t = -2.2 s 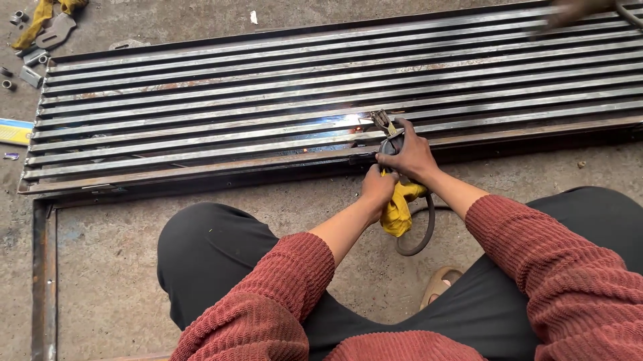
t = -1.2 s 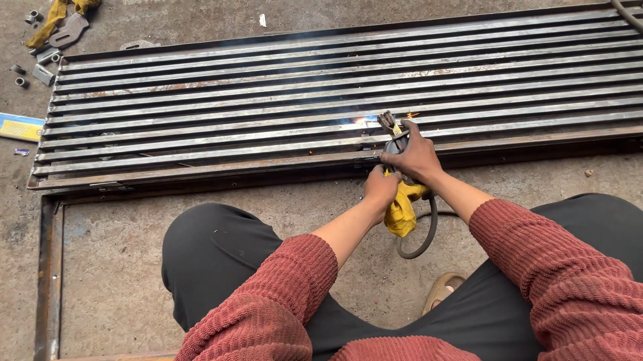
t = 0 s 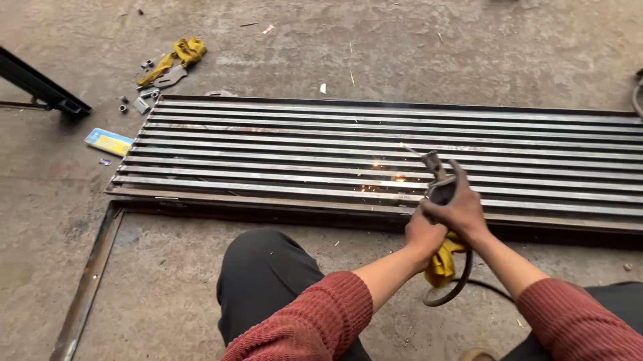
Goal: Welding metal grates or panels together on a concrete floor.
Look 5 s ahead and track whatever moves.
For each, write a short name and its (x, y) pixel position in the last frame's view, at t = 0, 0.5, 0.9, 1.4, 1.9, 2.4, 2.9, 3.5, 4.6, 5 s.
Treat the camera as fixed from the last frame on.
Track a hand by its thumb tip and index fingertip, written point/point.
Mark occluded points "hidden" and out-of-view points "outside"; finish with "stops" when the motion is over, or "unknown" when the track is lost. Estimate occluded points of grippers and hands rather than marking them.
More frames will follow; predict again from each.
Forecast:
welding electrode holder with cable: (441, 188) (450, 164) (455, 115) (453, 102) (473, 117) (447, 156) (455, 169) (455, 166) (458, 171) (457, 171)
yellow cloth: (442, 262) (451, 233) (444, 198) (420, 183) (435, 189) (468, 227) (487, 231) (487, 223) (481, 230) (478, 231)
left hand: (442, 223)/(430, 203) (450, 193)/(440, 183) (435, 166)/(433, 169) (419, 161)/(410, 155) (436, 159)/(434, 162) (445, 188)/(453, 189) (470, 197)/(471, 192) (469, 193)/(472, 188) (468, 200)/(471, 196) (466, 199)/(467, 196)
right hand: (419, 207)/(451, 162) (432, 176)/(436, 177) (437, 144)/(459, 119) (436, 122)/(447, 105) (447, 125)/(459, 122) (447, 184)/(451, 149) (463, 196)/(455, 161) (461, 189)/(450, 156) (460, 197)/(455, 162) (459, 196)/(454, 161)

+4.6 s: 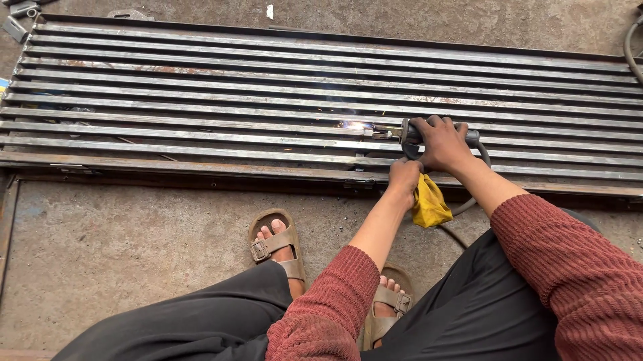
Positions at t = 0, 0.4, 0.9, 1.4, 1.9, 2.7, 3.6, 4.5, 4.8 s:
welding electrode holder with cable: (414, 133) (412, 134) (410, 137) (408, 143) (404, 144) (406, 133) (406, 133) (412, 129) (404, 134)
yellow cloth: (429, 203) (426, 202) (421, 204) (419, 214) (413, 210) (412, 201) stops
left hand: (420, 168)/(424, 163) (418, 166)/(419, 162) (415, 167)/(415, 166) (408, 176)/(407, 168) (406, 173)/(406, 168) (406, 162)/(407, 159) (404, 162)/(402, 155) (403, 160)/(397, 146) (406, 163)/(403, 153)
right hand: (412, 166)/(412, 121) (411, 164)/(410, 121) (406, 168)/(408, 123) (403, 175)/(411, 130) (398, 174)/(406, 130) (399, 163)/(410, 117) (397, 163)/(411, 120) (398, 153)/(419, 122) (397, 159)/(410, 125)

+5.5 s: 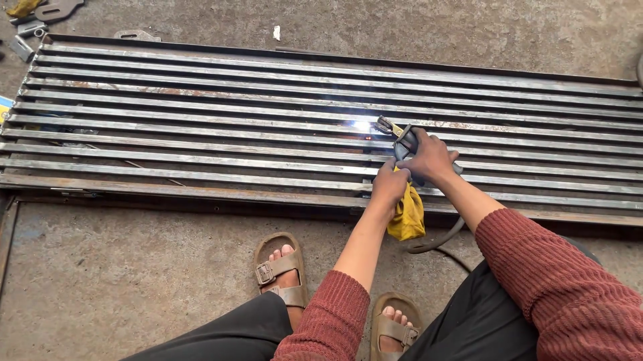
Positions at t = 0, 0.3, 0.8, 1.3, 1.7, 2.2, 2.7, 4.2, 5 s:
left hand: (407, 174)/(396, 157) (404, 174)/(399, 158) (403, 175)/(404, 163) (403, 176)/(405, 161) (400, 178)/(394, 160) stops

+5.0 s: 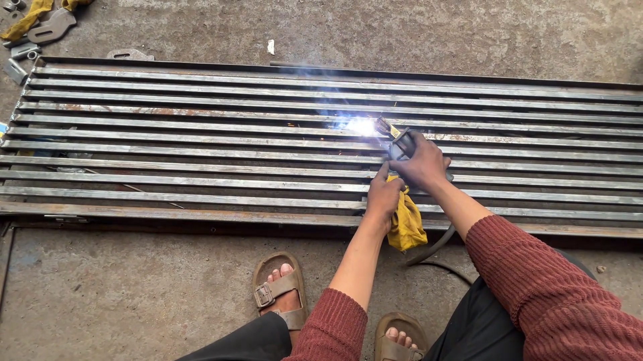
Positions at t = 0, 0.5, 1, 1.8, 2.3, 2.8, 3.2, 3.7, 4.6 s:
welding electrode holder with cable: (403, 145) (401, 140) (395, 132) (401, 130) (400, 130) (399, 130) (400, 132) (402, 123) (397, 124)
yellow cloth: (406, 223) (403, 231) (409, 219) (414, 216) (413, 218) (411, 220) (412, 221) (408, 214) (410, 210)
left hand: (402, 184)/(389, 161) (399, 192)/(387, 165) (406, 182)/(380, 151) (414, 180)/(390, 147) (411, 180)/(390, 151) (412, 183)/(388, 149) (412, 185)/(390, 150) (407, 179)/(388, 143) (410, 174)/(387, 139)
right hand: (388, 164)/(412, 133) (386, 162)/(409, 131) (384, 153)/(402, 120) (385, 150)/(409, 119) (385, 150)/(409, 120) (385, 150)/(408, 120) (382, 154)/(408, 121) (387, 141)/(410, 114) (379, 142)/(408, 114)

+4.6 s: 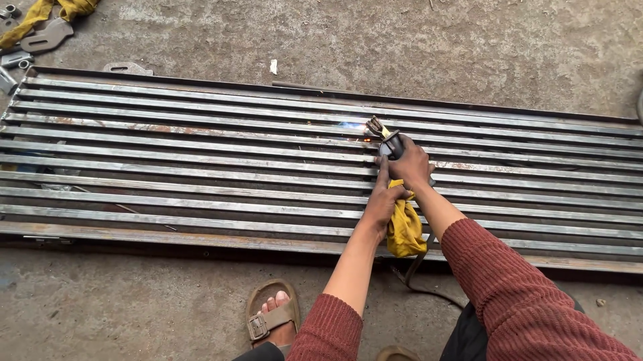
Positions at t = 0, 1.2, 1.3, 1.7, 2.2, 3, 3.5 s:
welding electrode holder with cable: (392, 145) (392, 143) (392, 143) (392, 144) (391, 142) (511, 102) (482, 93)
yellow cloth: (404, 228) (399, 225) (399, 225) (401, 224) (399, 225) (394, 184) (195, 182)
left hand: (404, 194)/(383, 159) (401, 193)/(384, 160) (401, 192)/(384, 159) (401, 193)/(385, 160) (400, 191)/(384, 159) (377, 149)/(376, 136) (229, 163)/(244, 150)
right hand: (375, 162)/(402, 136) (375, 158)/(402, 135) (375, 158)/(401, 135) (375, 158)/(402, 135) (375, 157)/(401, 133) (565, 91)/(513, 87) (530, 86)/(492, 85)

